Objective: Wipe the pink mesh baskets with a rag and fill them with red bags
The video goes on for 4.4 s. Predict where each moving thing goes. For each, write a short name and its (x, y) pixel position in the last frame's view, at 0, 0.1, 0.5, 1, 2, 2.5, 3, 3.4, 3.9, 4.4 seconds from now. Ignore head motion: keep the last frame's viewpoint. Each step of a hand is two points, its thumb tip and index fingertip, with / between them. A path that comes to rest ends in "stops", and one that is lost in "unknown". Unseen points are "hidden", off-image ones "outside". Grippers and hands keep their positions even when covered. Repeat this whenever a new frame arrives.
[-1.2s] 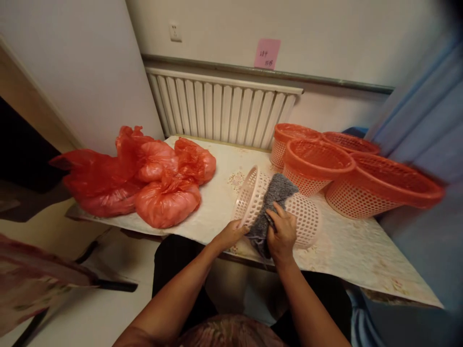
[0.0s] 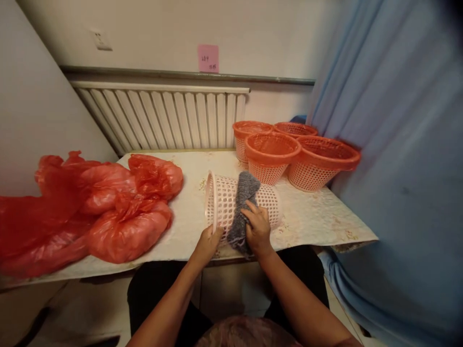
pink mesh basket: (233, 205) (236, 205) (236, 205) (231, 203) (228, 203) (227, 210) (211, 207) (215, 210) (229, 210) (226, 210)
gray rag: (242, 210) (257, 211) (263, 210) (242, 207) (241, 208) (259, 216) (241, 221) (244, 198) (271, 211) (249, 189)
left hand: (222, 225)/(227, 226) (223, 225)/(227, 225) (228, 232)/(233, 231) (224, 229)/(229, 231) (225, 225)/(228, 224) (226, 232)/(227, 232) (226, 218)/(230, 215) (230, 220)/(233, 215) (210, 198)/(210, 197) (227, 214)/(229, 210)
right hand: (251, 220)/(241, 210) (264, 217)/(256, 206) (266, 215)/(261, 202) (251, 217)/(240, 207) (249, 220)/(239, 209) (267, 220)/(263, 207) (249, 221)/(244, 209) (243, 220)/(238, 206) (271, 211)/(269, 200) (246, 214)/(238, 201)

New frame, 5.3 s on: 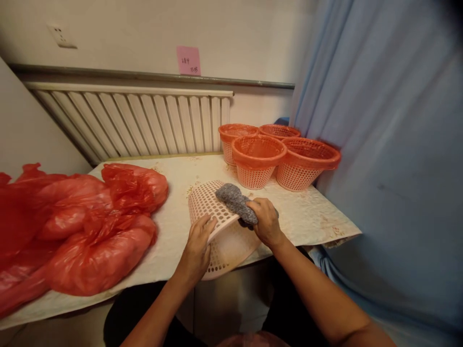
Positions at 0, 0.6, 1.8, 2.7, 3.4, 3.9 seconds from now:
pink mesh basket: (219, 227) (218, 234) (208, 232) (211, 236) (215, 229) (215, 225)
gray rag: (237, 203) (255, 245) (243, 213) (222, 209) (254, 227) (241, 202)
left hand: (205, 242)/(218, 220) (188, 260)/(190, 241) (187, 254)/(194, 231) (191, 245)/(196, 224) (184, 255)/(189, 233) (187, 251)/(184, 233)
right hand: (253, 213)/(246, 204) (260, 231)/(265, 224) (251, 216)/(250, 206) (232, 216)/(221, 209) (258, 222)/(262, 215) (247, 210)/(241, 202)

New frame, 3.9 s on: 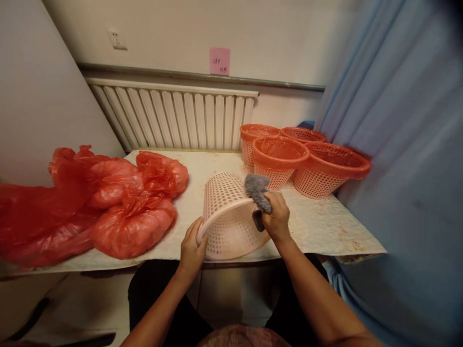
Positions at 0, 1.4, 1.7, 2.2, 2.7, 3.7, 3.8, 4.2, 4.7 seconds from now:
gray rag: (259, 197) (246, 200) (259, 208) (262, 245) (251, 202) (260, 248) (264, 238) (238, 200) (269, 224)
left hand: (204, 234)/(203, 219) (206, 231)/(212, 212) (203, 236)/(210, 217) (196, 240)/(200, 222) (202, 239)/(205, 220) (197, 242)/(199, 223) (196, 241)/(196, 222) (204, 239)/(210, 219) (204, 243)/(208, 221)
right hand: (264, 206)/(260, 196) (258, 209)/(250, 200) (265, 213)/(265, 204) (268, 229)/(274, 224) (260, 213)/(255, 203) (267, 229)/(272, 224) (268, 220)/(273, 216) (253, 211)/(244, 203) (273, 220)/(280, 214)

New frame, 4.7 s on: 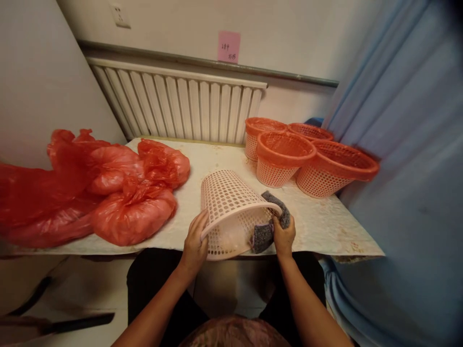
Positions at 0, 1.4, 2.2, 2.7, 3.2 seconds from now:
pink mesh basket: (233, 213) (230, 214) (230, 214) (240, 212) (243, 213)
gray rag: (270, 221) (268, 223) (264, 242) (273, 196) (284, 216)
left hand: (204, 235)/(209, 214) (198, 236)/(202, 216) (198, 235)/(197, 219) (215, 233)/(215, 219) (212, 232)/(214, 213)
right hand: (275, 216)/(281, 211) (273, 221)/(280, 215) (268, 226)/(273, 220) (281, 212)/(277, 198) (286, 217)/(291, 209)

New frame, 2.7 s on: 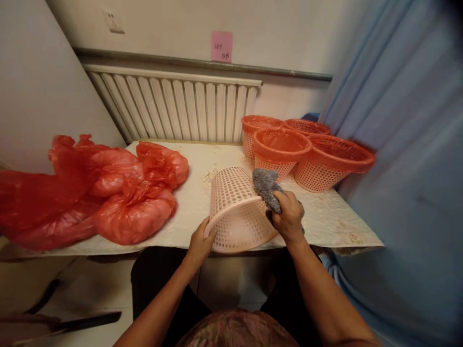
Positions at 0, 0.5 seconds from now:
gray rag: (268, 191) (280, 210)
right hand: (276, 205)/(272, 193) (282, 211)/(287, 203)

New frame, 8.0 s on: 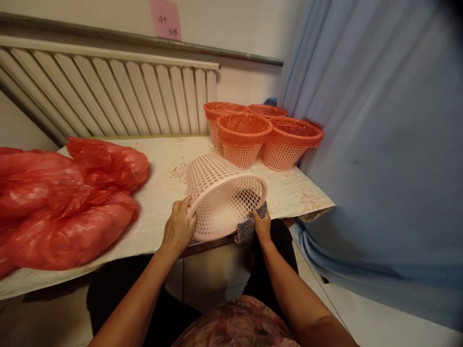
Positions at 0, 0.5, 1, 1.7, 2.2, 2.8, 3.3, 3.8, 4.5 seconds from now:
pink mesh basket: (225, 196) (220, 196) (211, 196) (211, 198) (206, 200) (202, 200) (188, 210) (191, 210) (192, 208)
gray rag: (250, 225) (248, 225) (248, 175) (198, 195) (234, 178) (239, 191) (199, 185) (231, 221) (206, 183)
left hand: (192, 213)/(193, 196) (184, 219)/(183, 200) (185, 227)/(181, 204) (185, 231)/(184, 209) (184, 234)/(179, 210) (180, 232)/(169, 217) (168, 222)/(178, 196) (159, 231)/(166, 206) (168, 223)/(177, 198)
right hand: (254, 210)/(258, 205) (252, 209)/(257, 202) (248, 182)/(251, 168) (191, 208)/(181, 206) (242, 184)/(241, 173) (243, 186)/(243, 177) (213, 191)/(202, 184) (237, 204)/(242, 197) (221, 190)/(211, 180)

